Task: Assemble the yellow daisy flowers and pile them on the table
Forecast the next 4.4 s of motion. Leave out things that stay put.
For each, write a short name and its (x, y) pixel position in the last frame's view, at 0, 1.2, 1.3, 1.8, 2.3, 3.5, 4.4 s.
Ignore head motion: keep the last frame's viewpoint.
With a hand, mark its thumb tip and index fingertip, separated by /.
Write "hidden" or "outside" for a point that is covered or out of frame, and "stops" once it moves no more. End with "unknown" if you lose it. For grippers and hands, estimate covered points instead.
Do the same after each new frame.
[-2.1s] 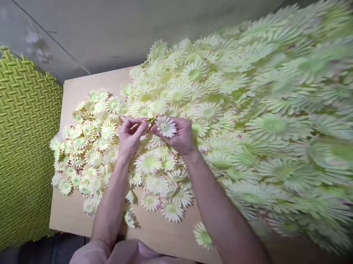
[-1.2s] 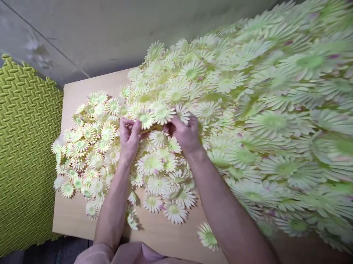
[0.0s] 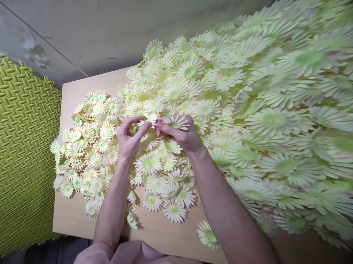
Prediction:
stack of yellow daisy petal layers: (151, 120) (150, 121) (150, 119) (150, 120) (150, 121) (143, 120) (146, 123)
pale yellow daisy petal layer: (175, 122) (172, 123) (171, 122) (170, 123) (167, 124) (167, 116) hidden
left hand: (149, 125)/(146, 119) (147, 124)/(144, 119) (147, 125)/(144, 120) (148, 124)/(147, 123) (149, 125)/(148, 123) (135, 120)/(136, 120) (151, 129)/(147, 127)
right hand: (157, 126)/(158, 135) (155, 127)/(154, 134) (154, 127)/(153, 131) (153, 127)/(152, 133) (152, 129)/(152, 134) (168, 115)/(168, 124) (148, 136)/(151, 125)

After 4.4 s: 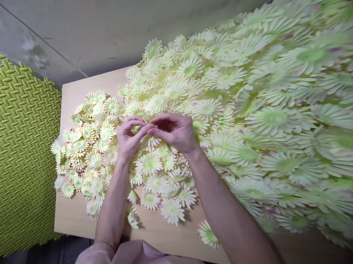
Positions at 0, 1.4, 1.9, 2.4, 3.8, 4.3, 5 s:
stack of yellow daisy petal layers: (146, 122) (147, 126) (149, 122) (149, 123) (151, 123) (156, 124) (151, 122)
pale yellow daisy petal layer: hidden (161, 111) (160, 104) (160, 104) (160, 104) hidden hidden
left hand: (151, 128)/(147, 127) (144, 125)/(134, 101) (149, 127)/(150, 116) (149, 125)/(148, 116) (148, 124)/(146, 117) (153, 125)/(151, 120) (148, 124)/(146, 118)
right hand: (148, 135)/(151, 125) (149, 128)/(154, 124) (157, 120)/(157, 126) (153, 130)/(151, 130) (157, 123)/(156, 125) (164, 115)/(164, 119) (156, 120)/(157, 124)

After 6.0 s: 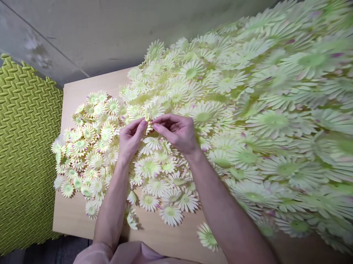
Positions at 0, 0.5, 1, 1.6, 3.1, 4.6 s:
left hand: (146, 123)/(148, 119) (148, 124)/(148, 119) (143, 121)/(147, 128) (147, 123)/(148, 121) stops
right hand: (153, 127)/(153, 124) (154, 123)/(155, 124) (152, 129)/(151, 126) (158, 119)/(158, 121) (152, 127)/(151, 127) (181, 106)/(173, 112)

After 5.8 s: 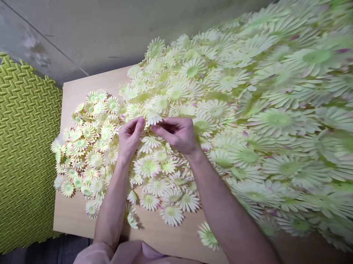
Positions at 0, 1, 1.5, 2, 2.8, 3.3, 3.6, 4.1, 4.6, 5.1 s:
pale yellow daisy petal layer: (153, 117) (161, 115) hidden hidden hidden hidden hidden hidden hidden hidden
pale yellow daisy petal layer: hidden hidden hidden hidden hidden (162, 105) (173, 95) stops
right hand: (150, 132)/(153, 133) (157, 122)/(157, 121) (161, 120)/(160, 126) (151, 127)/(151, 128) (149, 129)/(148, 128) (175, 107)/(170, 110) (156, 123)/(157, 124) (149, 131)/(147, 129) stops

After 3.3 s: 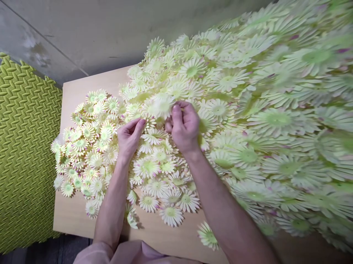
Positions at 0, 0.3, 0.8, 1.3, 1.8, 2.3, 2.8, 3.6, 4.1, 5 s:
pale yellow daisy petal layer: (162, 105) (172, 95) stops
right hand: (174, 107)/(169, 110) (156, 123)/(157, 124) (148, 131)/(147, 129) (149, 131)/(146, 128) (148, 132)/(146, 129) (148, 132)/(146, 129) (148, 133)/(146, 129) (149, 132)/(146, 128) (151, 130)/(148, 128) (151, 135)/(148, 130)

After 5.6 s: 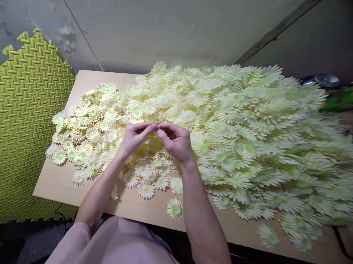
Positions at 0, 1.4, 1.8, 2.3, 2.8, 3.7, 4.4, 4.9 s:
stack of yellow daisy petal layers: (157, 128) (151, 134) stops
left hand: (157, 127)/(158, 125) (153, 132)/(149, 135) (153, 132)/(149, 135) (153, 133)/(148, 135) (153, 133)/(149, 136) (151, 132)/(150, 135) (154, 134)/(150, 135) (154, 134)/(151, 135)
right hand: (156, 131)/(153, 131) (152, 138)/(149, 134) (151, 139)/(149, 134) (151, 139)/(148, 135) (151, 140)/(149, 136) (152, 139)/(150, 135) stops

